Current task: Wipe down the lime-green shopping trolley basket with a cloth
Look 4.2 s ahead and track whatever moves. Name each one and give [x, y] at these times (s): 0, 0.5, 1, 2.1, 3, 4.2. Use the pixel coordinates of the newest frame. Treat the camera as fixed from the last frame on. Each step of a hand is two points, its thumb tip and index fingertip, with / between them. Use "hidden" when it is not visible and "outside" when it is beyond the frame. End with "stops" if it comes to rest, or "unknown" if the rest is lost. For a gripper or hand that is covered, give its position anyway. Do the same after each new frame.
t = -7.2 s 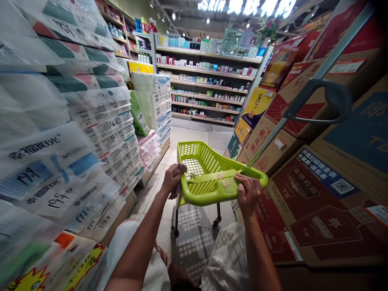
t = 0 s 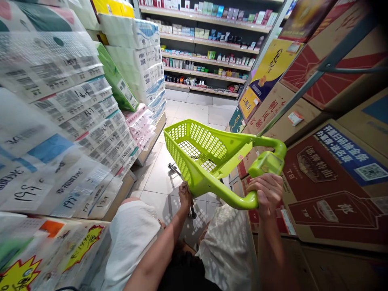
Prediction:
pale pink cloth: hidden hidden [191, 177] hidden [200, 162] [184, 160]
right hand: [259, 192]/[250, 196] [254, 188]/[245, 193] [255, 188]/[247, 193] [255, 192]/[247, 197] [260, 189]/[257, 190] [250, 177]/[251, 185]

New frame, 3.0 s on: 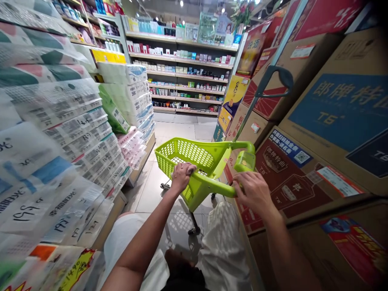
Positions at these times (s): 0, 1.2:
pale pink cloth: [189, 170] [175, 170]
left hand: [190, 173]/[195, 168] [179, 172]/[182, 168]
right hand: [234, 180]/[233, 182] [227, 173]/[229, 180]

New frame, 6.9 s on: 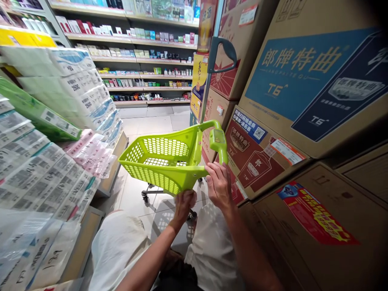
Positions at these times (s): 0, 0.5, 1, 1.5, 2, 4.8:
lime-green shopping trolley: [169, 160] [168, 159] [165, 161] [166, 158] [162, 161] [161, 179]
pale pink cloth: [189, 196] [185, 162] [201, 154] [192, 128] hidden [177, 144]
left hand: [191, 195]/[194, 191] [186, 163]/[189, 159] [204, 158]/[208, 156] [195, 130]/[193, 127] unknown
right hand: [209, 176]/[203, 167] [208, 173]/[205, 173] [209, 173]/[208, 172] [210, 173]/[208, 170] [213, 166]/[211, 169] [212, 162]/[213, 167]

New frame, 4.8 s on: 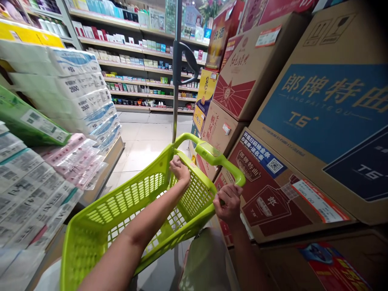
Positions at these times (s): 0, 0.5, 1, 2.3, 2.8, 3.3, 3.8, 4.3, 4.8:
lime-green shopping trolley: [152, 214] [152, 211] [153, 213] [149, 212] [147, 213] [158, 209] [154, 205] [143, 203] [144, 200]
pale pink cloth: [176, 162] [188, 180] hidden [198, 167] [202, 209] [171, 222] [161, 218] [86, 232] [135, 214]
left hand: [179, 164]/[178, 161] [188, 183]/[188, 178] unknown
right hand: [218, 195]/[219, 203] [218, 196]/[219, 203] [217, 195]/[219, 203] [216, 193]/[218, 201] [220, 192]/[217, 199] [215, 189]/[214, 190] [193, 192]/[201, 193] [187, 190]/[192, 192] [188, 190]/[191, 192]

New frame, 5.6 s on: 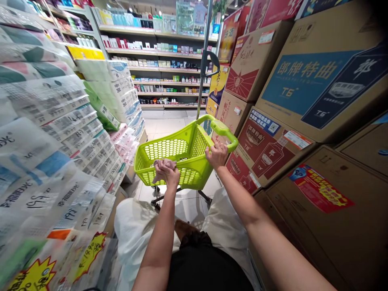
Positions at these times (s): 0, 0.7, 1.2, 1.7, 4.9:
lime-green shopping trolley: [179, 157] [178, 158] [179, 158] [182, 160] [189, 162]
left hand: [174, 169]/[161, 161] [167, 163]/[162, 161] [169, 167]/[171, 161] [171, 173]/[174, 165] unknown
right hand: [208, 148]/[209, 151] [207, 148]/[209, 151] [209, 149]/[211, 152] [216, 149]/[217, 153] [195, 169]/[195, 175]

